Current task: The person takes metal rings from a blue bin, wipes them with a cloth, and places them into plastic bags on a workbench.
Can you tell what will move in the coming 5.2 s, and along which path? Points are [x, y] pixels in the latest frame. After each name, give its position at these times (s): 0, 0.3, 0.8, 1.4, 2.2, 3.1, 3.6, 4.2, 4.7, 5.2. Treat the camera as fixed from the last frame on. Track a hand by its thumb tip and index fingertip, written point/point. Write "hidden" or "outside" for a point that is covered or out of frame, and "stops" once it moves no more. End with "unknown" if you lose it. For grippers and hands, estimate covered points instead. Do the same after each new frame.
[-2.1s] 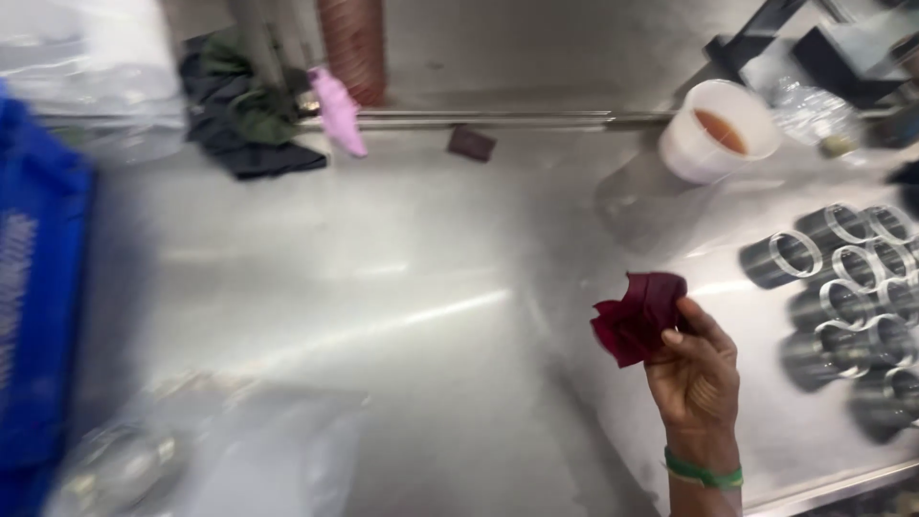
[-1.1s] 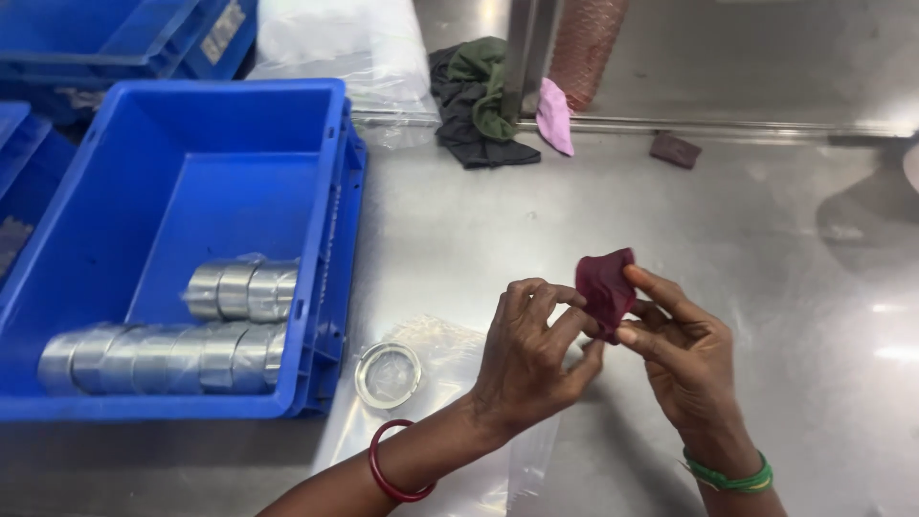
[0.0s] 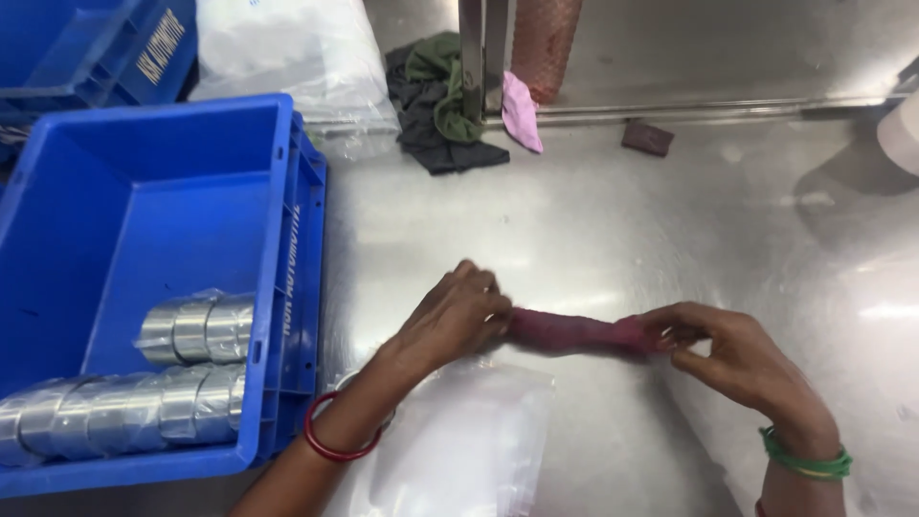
maroon cloth: [577, 333] [574, 335] [574, 334] [583, 335] [618, 319] [589, 311] [587, 315] [594, 306] [643, 277] [632, 280]
left hand: [505, 314]/[504, 306] [505, 308]/[482, 309] [503, 325]/[499, 311] [510, 326]/[525, 310] [536, 306]/[527, 294] [510, 279]/[516, 276] [509, 303]/[501, 303] [522, 280]/[516, 275] [554, 266]/[553, 253] [544, 256]/[540, 246]
right hand: [672, 338]/[654, 310] [689, 317]/[685, 297] [637, 335]/[643, 321] [662, 363]/[655, 348] [731, 311]/[731, 292] [676, 331]/[678, 319] [673, 363]/[670, 350] [678, 311]/[680, 305] [758, 264]/[756, 253] [722, 273]/[730, 244]

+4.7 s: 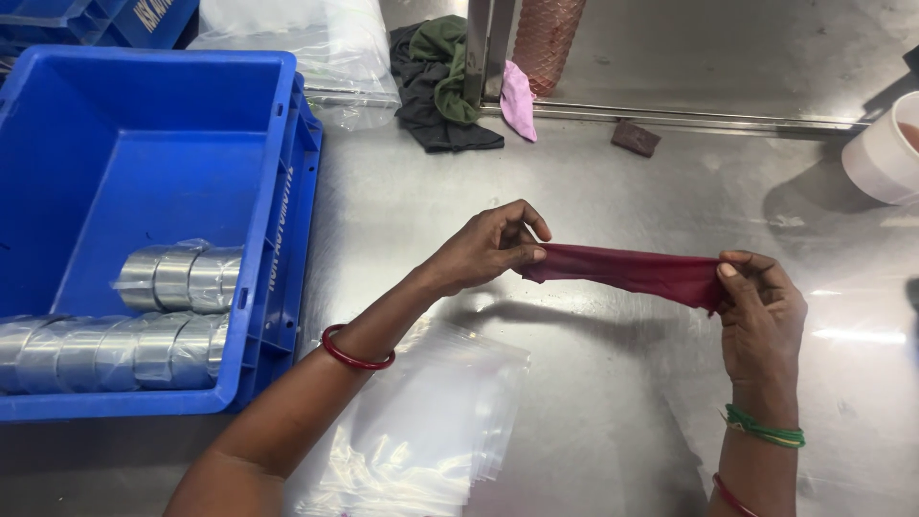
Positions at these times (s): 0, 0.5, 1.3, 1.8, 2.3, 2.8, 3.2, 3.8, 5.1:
maroon cloth: [625, 271] [614, 275] [570, 299] [562, 301] [554, 305] [554, 301] [565, 293] [573, 324] [557, 290]
left hand: [543, 255]/[543, 243] [533, 246]/[531, 237] [548, 307]/[560, 273] [558, 305]/[560, 268] [554, 296]/[562, 272] [548, 268]/[563, 247] [534, 283]/[548, 251] [568, 327]/[558, 308] [541, 273]/[553, 287]
right hand: [729, 266]/[728, 256] [696, 274]/[705, 249] [589, 300]/[599, 271] [566, 303]/[580, 270] [592, 308]/[602, 258] [575, 325]/[561, 303] [604, 291]/[595, 279] [589, 300]/[586, 283] [575, 309]/[585, 293]

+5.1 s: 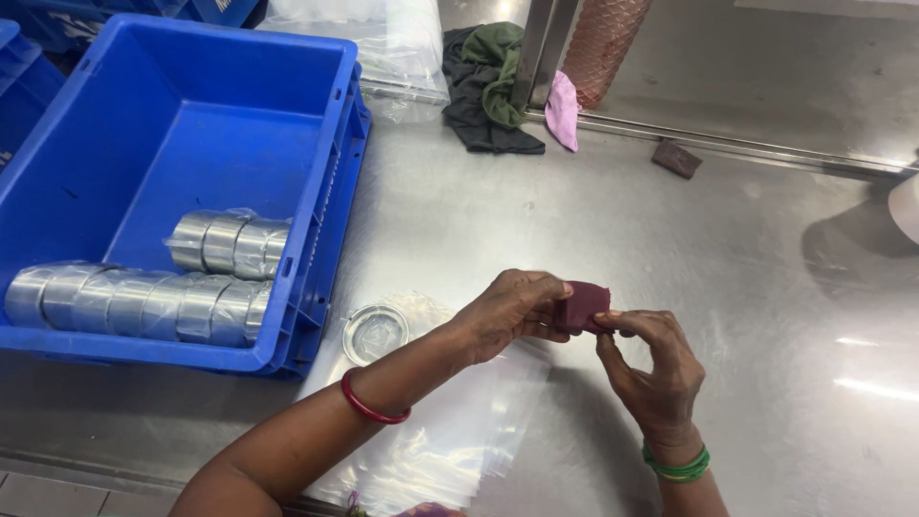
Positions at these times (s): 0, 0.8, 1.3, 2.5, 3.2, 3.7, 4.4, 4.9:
maroon cloth: [583, 306] [594, 307] [660, 322] [808, 364] [846, 356] [857, 370] [833, 350] [839, 348]
bunch of green and dark gray rags: [485, 89] [485, 89] [485, 89] [477, 111] [608, 298] [543, 203] [514, 255] [617, 336]
left hand: [569, 287]/[578, 303] [575, 322]/[574, 272] [583, 289]/[569, 277] [492, 167]/[477, 167] [649, 458]/[693, 411] [588, 282]/[623, 241] [567, 307]/[573, 269] [638, 429]/[656, 410]
right hand: [600, 327]/[613, 312] [603, 320]/[595, 298] [680, 324]/[675, 310] [840, 362]/[828, 353] [884, 359]/[872, 354] [896, 370]/[879, 364] [866, 348]/[858, 346] [876, 348]/[858, 342]

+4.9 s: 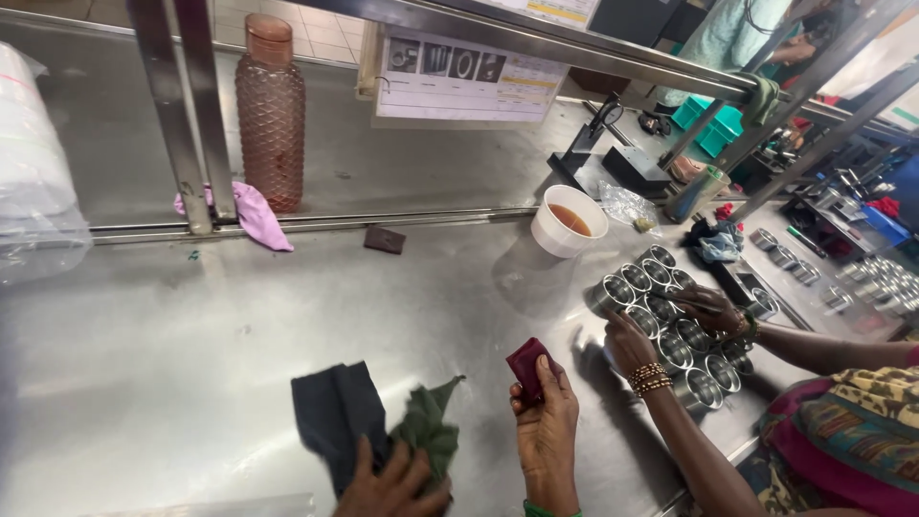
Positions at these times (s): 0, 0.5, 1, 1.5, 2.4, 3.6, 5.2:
maroon cloth: [528, 368] [471, 377] [597, 209] [586, 225] [610, 191] [614, 181] [575, 338]
bunch of green and dark gray rags: [381, 427] [220, 320] [205, 282] [213, 283] [197, 283] [212, 277] [387, 414]
left hand: [430, 506]/[440, 478] [284, 354]/[268, 307] [249, 319]/[229, 282] [250, 321]/[226, 287] [246, 314]/[224, 280] [256, 309]/[235, 277] [422, 455]/[413, 405]
right hand: [545, 360]/[537, 357] [477, 380]/[476, 359] [598, 210]/[613, 202] [588, 234]/[597, 224] [624, 187]/[612, 180] [613, 181]/[614, 174] [590, 325]/[584, 327]

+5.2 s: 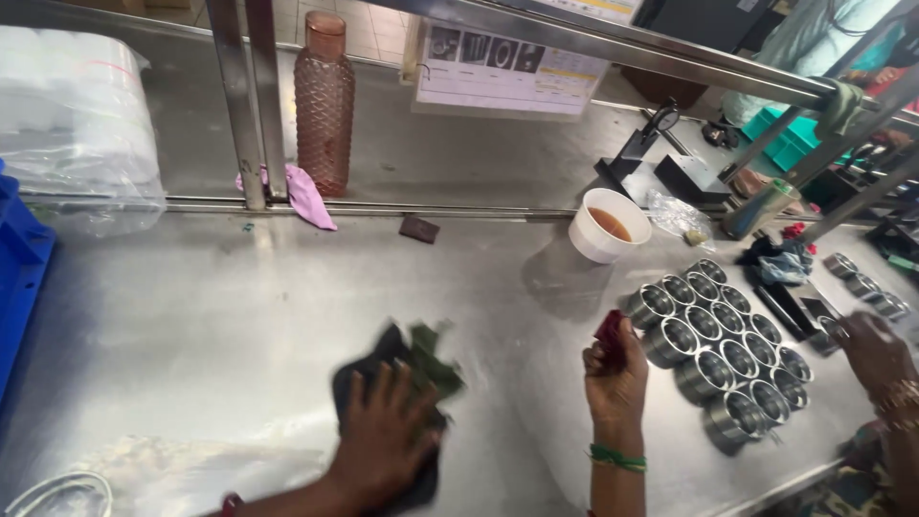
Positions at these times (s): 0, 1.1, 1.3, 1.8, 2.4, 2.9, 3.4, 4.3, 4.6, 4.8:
maroon cloth: [610, 337] [582, 335] [593, 350] [593, 391] [566, 390] [564, 391] [555, 395] stops
bunch of green and dark gray rags: [399, 391] [198, 312] [160, 307] [175, 282] [181, 272] [182, 267] [182, 267] [182, 263] [169, 271] [181, 295]
left hand: [439, 441]/[435, 390] [237, 315]/[210, 293] [193, 290]/[170, 297] [189, 260]/[165, 270] [195, 243]/[169, 255] [200, 249]/[171, 256] [199, 247]/[169, 253] [205, 255]/[172, 253] [204, 268]/[167, 252] [223, 294]/[185, 264]
right hand: [628, 324]/[622, 326] [649, 338]/[653, 340] [648, 343]/[651, 342] [665, 368]/[662, 358] [666, 363]/[662, 353] [665, 361]/[664, 357] [668, 353]/[660, 334] [661, 346]/[652, 335] [563, 372]/[555, 378] [566, 369]/[559, 383]

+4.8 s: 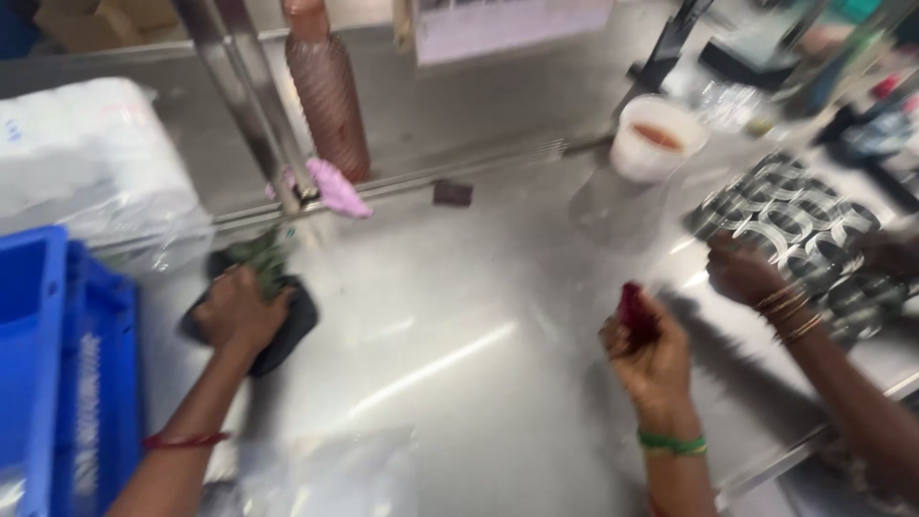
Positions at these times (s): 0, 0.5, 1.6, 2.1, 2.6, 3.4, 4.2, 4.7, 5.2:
maroon cloth: [635, 314] [647, 310] [579, 298] [552, 367] [597, 376] [608, 349] [608, 366] stops
bunch of green and dark gray rags: [256, 297] [534, 397] [553, 422] [567, 448] stops
left hand: [292, 289]/[250, 269] [555, 436]/[548, 373] [592, 477]/[576, 417] [514, 382]/[511, 362] [533, 380]/[531, 377] [524, 392]/[524, 386] [522, 393]/[523, 391] [523, 396]/[525, 394] [516, 375]/[518, 404]
right hand: [645, 291]/[639, 307] [657, 286]/[653, 299] [580, 282]/[577, 285] [560, 358]/[558, 363] [603, 361]/[598, 364] [615, 334]/[614, 343] [619, 353]/[616, 360] stops

